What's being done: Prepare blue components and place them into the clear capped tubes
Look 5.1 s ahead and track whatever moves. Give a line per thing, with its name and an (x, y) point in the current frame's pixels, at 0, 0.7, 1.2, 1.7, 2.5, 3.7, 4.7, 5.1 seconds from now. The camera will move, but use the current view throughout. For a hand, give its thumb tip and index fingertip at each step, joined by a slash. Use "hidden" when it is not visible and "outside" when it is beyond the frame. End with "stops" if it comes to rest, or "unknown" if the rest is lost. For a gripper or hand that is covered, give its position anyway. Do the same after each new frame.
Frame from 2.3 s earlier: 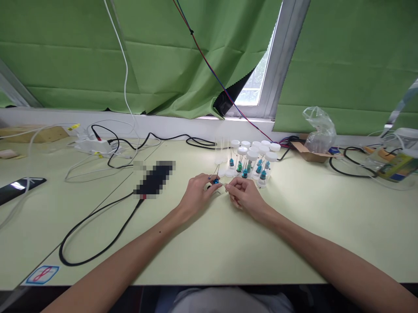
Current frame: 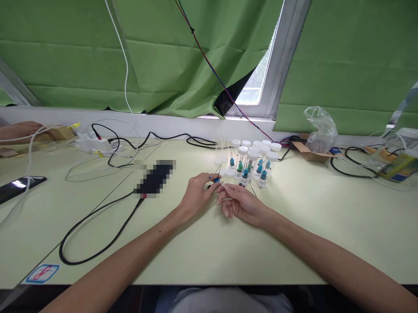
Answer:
left hand: (220, 182)/(222, 179) (221, 183)/(222, 180) (222, 183)/(222, 184) (223, 185)/(224, 186) (226, 188)/(226, 189) (225, 187)/(222, 194) (224, 188)/(225, 191) (223, 188)/(226, 190)
right hand: (225, 186)/(218, 193) (226, 182)/(226, 183) (229, 179)/(225, 186) (228, 181)/(224, 191) (228, 184)/(226, 195) (227, 185)/(221, 197) (224, 188)/(220, 199) (225, 188)/(220, 201)

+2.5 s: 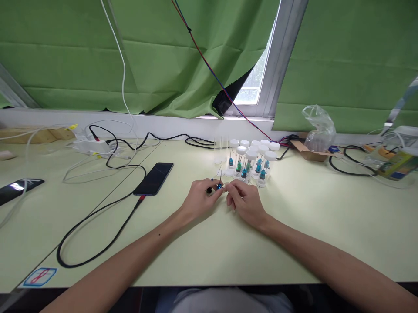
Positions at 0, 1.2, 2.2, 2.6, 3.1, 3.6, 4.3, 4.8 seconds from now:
left hand: (224, 188)/(225, 189) (224, 187)/(221, 194) (223, 188)/(224, 191) (222, 189)/(225, 190) (222, 189)/(224, 192) (221, 188)/(223, 191) (220, 190)/(222, 194) (216, 191)/(223, 193)
right hand: (227, 184)/(225, 195) (226, 186)/(220, 197) (223, 188)/(219, 200) (223, 188)/(219, 201) (223, 188)/(219, 201) (225, 186)/(222, 198) (226, 186)/(215, 195) (221, 192)/(216, 193)

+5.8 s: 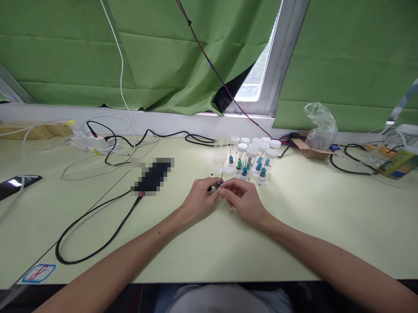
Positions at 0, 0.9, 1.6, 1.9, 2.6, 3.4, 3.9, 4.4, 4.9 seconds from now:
right hand: (220, 191)/(220, 192) (223, 190)/(224, 198) (224, 190)/(224, 198) (224, 190)/(224, 199) (224, 191)/(225, 199) (225, 190)/(222, 199) (226, 189)/(225, 201) (224, 186)/(223, 196) (225, 189)/(222, 194)

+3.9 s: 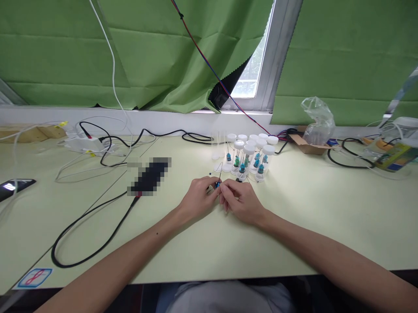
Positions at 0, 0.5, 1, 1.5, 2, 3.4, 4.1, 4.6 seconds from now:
left hand: (220, 186)/(221, 192) (218, 185)/(219, 192) (217, 190)/(221, 192) (217, 190)/(222, 192) (213, 191)/(221, 193) (213, 192)/(223, 192) (217, 191)/(223, 194) (221, 188)/(221, 194)
right hand: (222, 187)/(222, 199) (220, 185)/(220, 194) (222, 187)/(218, 192) (221, 189)/(217, 192) (220, 190)/(217, 192) (216, 193)/(218, 192) (218, 190)/(220, 194) (221, 186)/(222, 194)

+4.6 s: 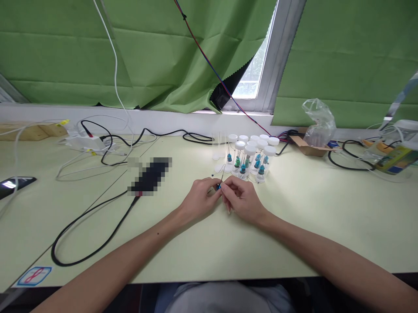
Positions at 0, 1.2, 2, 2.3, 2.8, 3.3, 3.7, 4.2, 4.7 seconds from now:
left hand: (222, 188)/(222, 195) (213, 191)/(223, 191) (213, 193)/(223, 193) (215, 193)/(222, 194) (218, 190)/(219, 197) (218, 190)/(220, 198) (215, 193)/(218, 199) (216, 192)/(220, 197) (217, 189)/(222, 193)
right hand: (222, 186)/(223, 194) (219, 191)/(215, 189) (216, 194)/(220, 191) (216, 192)/(222, 194) (220, 188)/(221, 195) (221, 187)/(219, 198) (221, 187)/(218, 198) (221, 187)/(217, 195) (221, 188)/(214, 193)

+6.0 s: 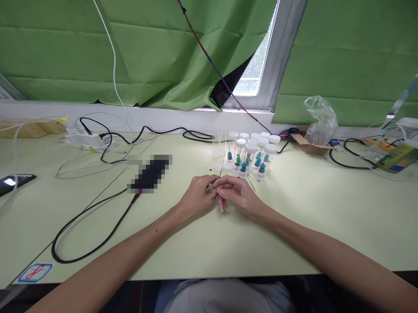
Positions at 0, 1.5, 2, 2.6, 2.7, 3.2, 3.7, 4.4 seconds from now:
right hand: (219, 191)/(214, 189) (216, 193)/(215, 192) (215, 194)/(216, 193) (215, 191)/(219, 195) (215, 190)/(220, 196) (218, 188)/(221, 198) (216, 190)/(221, 200) (216, 194)/(220, 203)

